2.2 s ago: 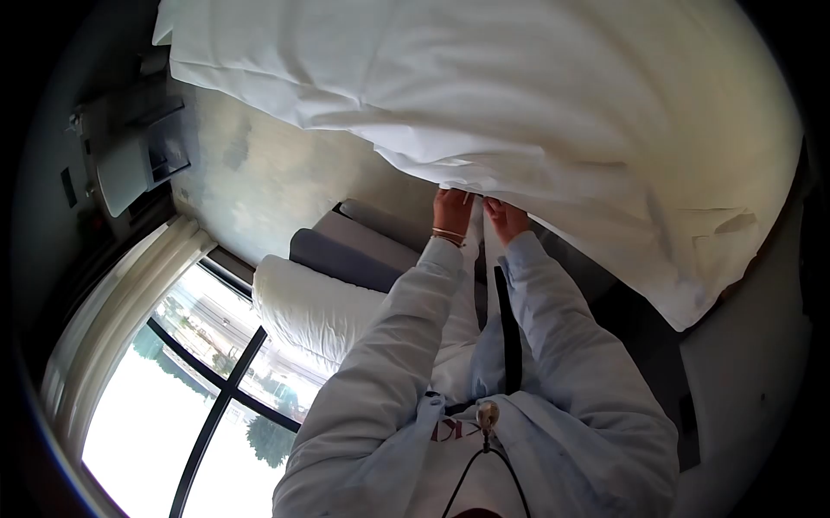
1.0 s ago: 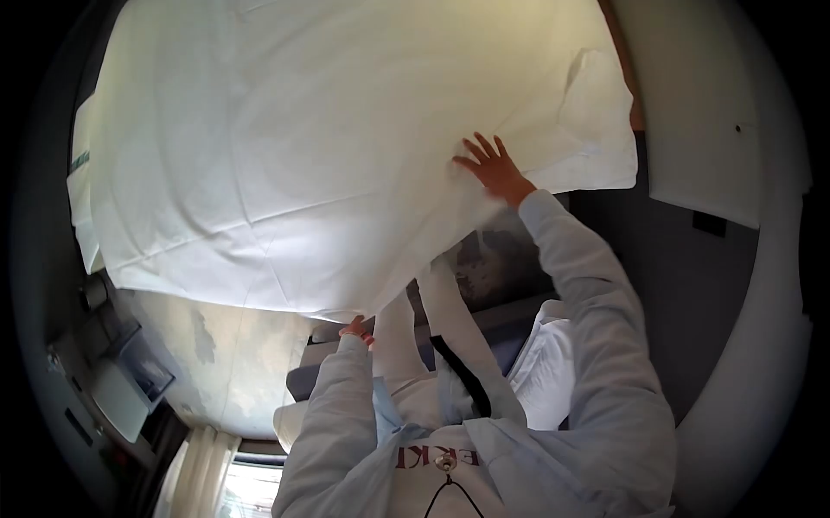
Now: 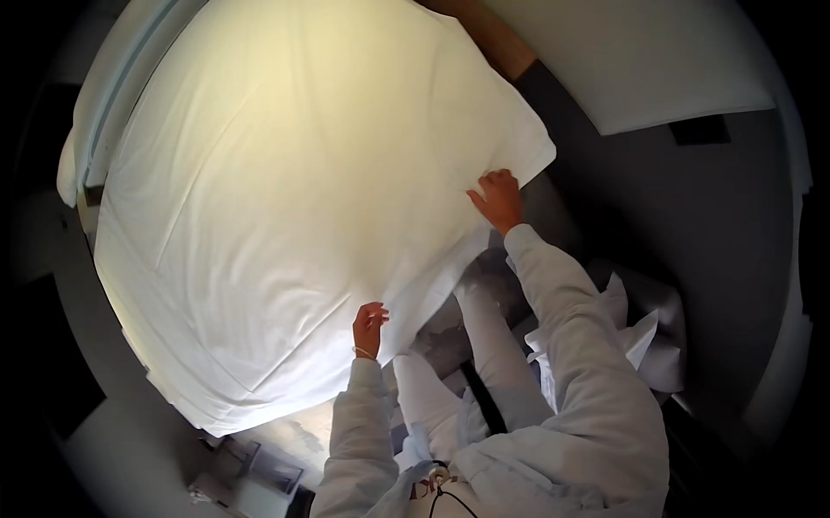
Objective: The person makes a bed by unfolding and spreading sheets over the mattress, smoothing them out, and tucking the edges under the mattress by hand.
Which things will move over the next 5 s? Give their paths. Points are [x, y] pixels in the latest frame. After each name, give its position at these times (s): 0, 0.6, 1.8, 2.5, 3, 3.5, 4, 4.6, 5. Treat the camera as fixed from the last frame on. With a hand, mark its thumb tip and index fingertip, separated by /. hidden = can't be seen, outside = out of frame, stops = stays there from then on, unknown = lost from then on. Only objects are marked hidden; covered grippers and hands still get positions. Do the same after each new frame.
white bed sheet: [305, 194] [361, 132] [405, 112] [322, 190] [282, 284] [282, 284] [182, 388] [191, 346] [184, 390]
left hand: [378, 313]/[380, 306] [465, 216]/[466, 217] [445, 218]/[444, 208] [365, 322]/[363, 318] [356, 389]/[356, 384] [353, 429]/[351, 427] [308, 447]/[308, 446] [230, 442]/[231, 434] [218, 428]/[224, 425]
right hand: [475, 195]/[480, 177] [555, 132]/[559, 132] [549, 97]/[550, 94] [509, 91]/[511, 73] [321, 388]/[303, 384] [303, 257]/[304, 237] [223, 392]/[206, 383] [210, 338]/[205, 324] [204, 392]/[196, 382]

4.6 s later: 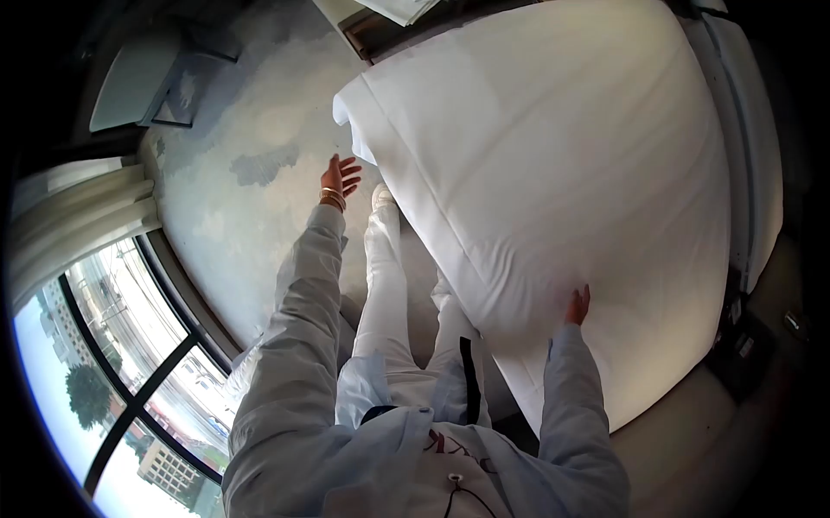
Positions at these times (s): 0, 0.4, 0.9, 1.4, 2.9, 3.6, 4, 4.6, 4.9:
white bed sheet: [558, 188] [540, 186] [537, 184] [611, 96] stops
left hand: [336, 155]/[354, 159] [344, 89]/[351, 109] [314, 96]/[311, 103] [384, 53]/[382, 64] [494, 397]/[505, 388] [512, 378]/[488, 380] [229, 224]/[215, 252] [101, 115]/[96, 138] [78, 99]/[75, 114]
right hand: [575, 292]/[587, 286] [511, 219]/[536, 220] [502, 106]/[510, 85] [379, 117]/[375, 96] [496, 428]/[497, 423] [571, 463]/[571, 455] [458, 356]/[453, 327] outside unknown

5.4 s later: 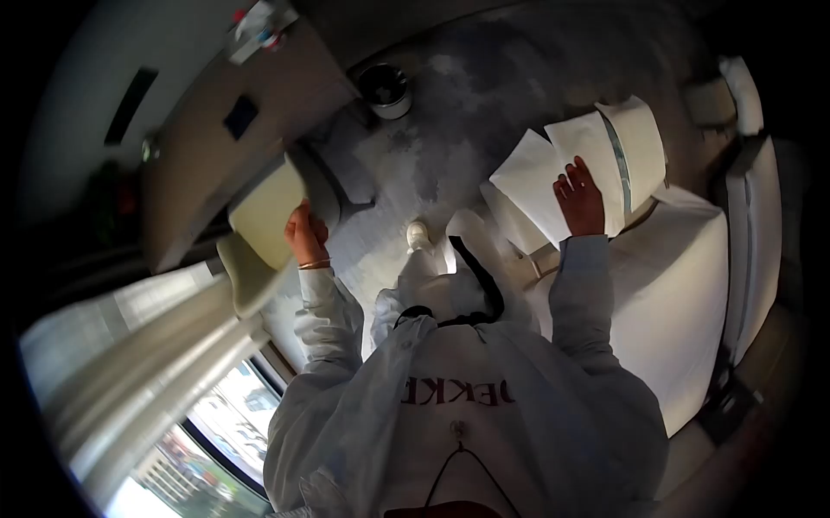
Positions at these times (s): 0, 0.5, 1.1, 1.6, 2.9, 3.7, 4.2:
left hand: [303, 202]/[304, 227] outside outside [712, 7]/[708, 2] [791, 191]/[790, 185] [768, 328]/[770, 324] [745, 373]/[747, 369]
right hand: [579, 172]/[575, 160] [619, 47]/[617, 43] [703, 74]/[705, 75] [749, 128]/[750, 130] [779, 252]/[780, 253] [747, 353]/[749, 352] [728, 384]/[728, 385]

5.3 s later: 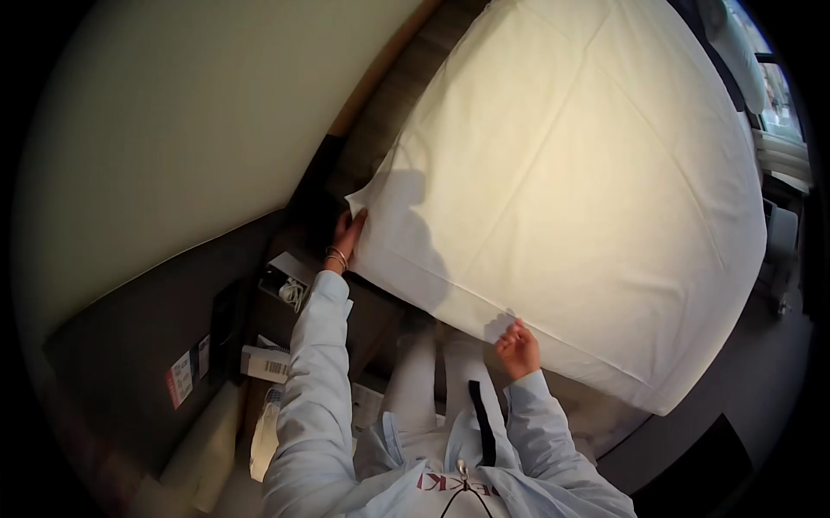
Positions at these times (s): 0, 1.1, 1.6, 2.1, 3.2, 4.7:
white bed sheet: [571, 201] [551, 196] [606, 249] [676, 261] stops
left hand: [365, 211]/[361, 211] [381, 235]/[365, 210] [398, 245]/[388, 215] [459, 316]/[473, 289] [601, 381]/[615, 376] [690, 408]/[685, 413]
right hand: [518, 327]/[519, 319] [500, 235]/[518, 217] [489, 266]/[500, 240] [550, 343]/[570, 335] [616, 410]/[623, 413] [667, 469]/[668, 465]

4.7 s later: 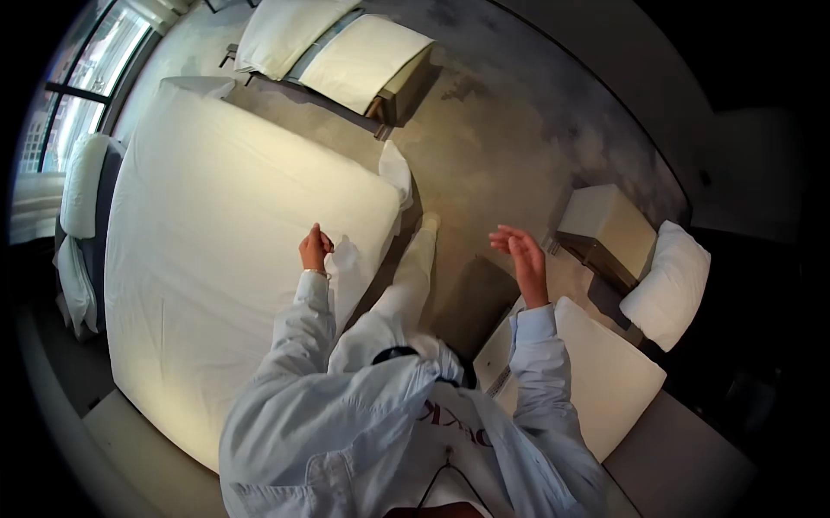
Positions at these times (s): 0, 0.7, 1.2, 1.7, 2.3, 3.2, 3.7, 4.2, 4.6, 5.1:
white bed sheet: [220, 259] [220, 259] [220, 259] [220, 259] [220, 259] [220, 259] [233, 259] [240, 288] [222, 275] [222, 275]
left hand: [316, 224]/[326, 241] [332, 125]/[338, 142] [334, 131]/[349, 139] [238, 118]/[242, 121] [170, 181]/[169, 176] [297, 144]/[299, 154] [347, 167]/[341, 169] [325, 188]/[324, 191] [271, 212]/[271, 215] [203, 163]/[203, 162]
right hand: [513, 240]/[502, 231] [506, 33]/[496, 33] outside [263, 14]/[262, 20] [152, 75]/[152, 82] [190, 148]/[199, 153] [289, 147]/[291, 146] [280, 174]/[285, 175] [249, 177]/[255, 181] [203, 106]/[205, 110]

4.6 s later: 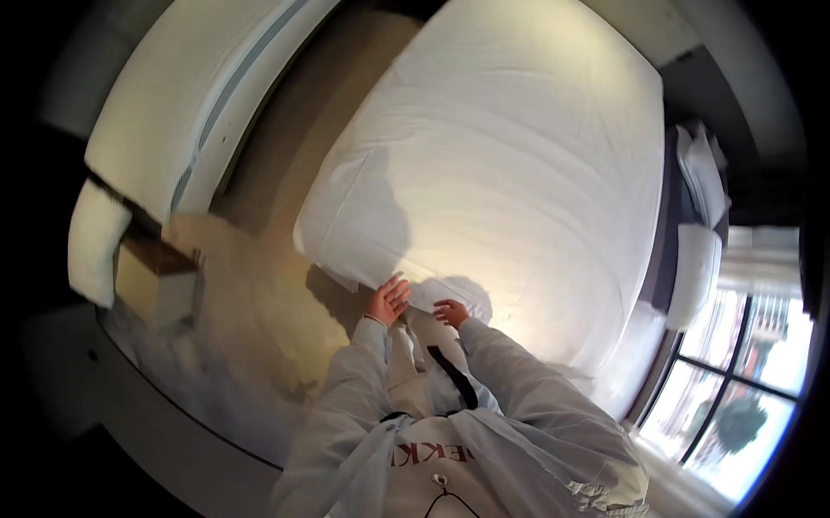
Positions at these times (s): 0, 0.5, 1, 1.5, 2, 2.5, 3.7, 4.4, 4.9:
white bed sheet: [499, 175] [499, 175] [580, 243] [600, 241] [466, 130] stops
left hand: [389, 283]/[396, 277] [486, 329]/[491, 329] [557, 361]/[559, 362] [592, 354]/[586, 358] [611, 337]/[606, 341] [605, 349]/[604, 350] [665, 346]/[663, 347] [700, 285]/[698, 294] [718, 215]/[717, 223]
right hand: [440, 309]/[434, 305] [521, 375]/[520, 370] [573, 370]/[568, 369] [573, 375]/[568, 372] [601, 361]/[601, 355] [596, 383]/[595, 376] [675, 402]/[673, 399] [720, 321]/[719, 317] [729, 262]/[728, 259]

